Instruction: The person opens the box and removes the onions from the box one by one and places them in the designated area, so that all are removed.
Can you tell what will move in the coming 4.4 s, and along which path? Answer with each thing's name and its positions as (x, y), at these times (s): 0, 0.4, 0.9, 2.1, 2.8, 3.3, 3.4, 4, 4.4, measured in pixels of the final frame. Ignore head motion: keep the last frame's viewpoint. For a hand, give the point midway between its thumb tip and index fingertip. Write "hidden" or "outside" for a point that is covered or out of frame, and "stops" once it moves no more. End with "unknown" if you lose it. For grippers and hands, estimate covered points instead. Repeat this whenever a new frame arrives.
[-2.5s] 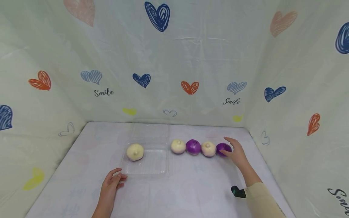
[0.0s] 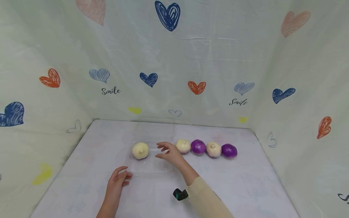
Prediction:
white onion: (141, 151) (141, 151) (141, 151) (140, 154) (141, 153) (146, 150) (147, 149) (161, 145) (170, 145)
right hand: (154, 151) (149, 154) (142, 154) (136, 155) (137, 155) (144, 151) (145, 149) (159, 145) (170, 146)

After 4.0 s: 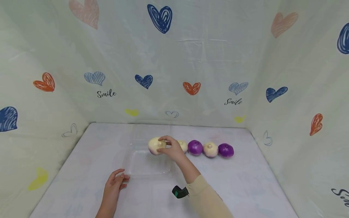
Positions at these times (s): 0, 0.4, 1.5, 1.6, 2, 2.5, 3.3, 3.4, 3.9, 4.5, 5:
white onion: (157, 146) (167, 146) (193, 147) (196, 147) (202, 145) (211, 145) (225, 147) (226, 147) (235, 147) (241, 148) (243, 149)
right hand: (156, 146) (166, 147) (193, 147) (196, 147) (203, 146) (212, 144) (227, 146) (228, 146) (237, 146) (244, 147) (245, 149)

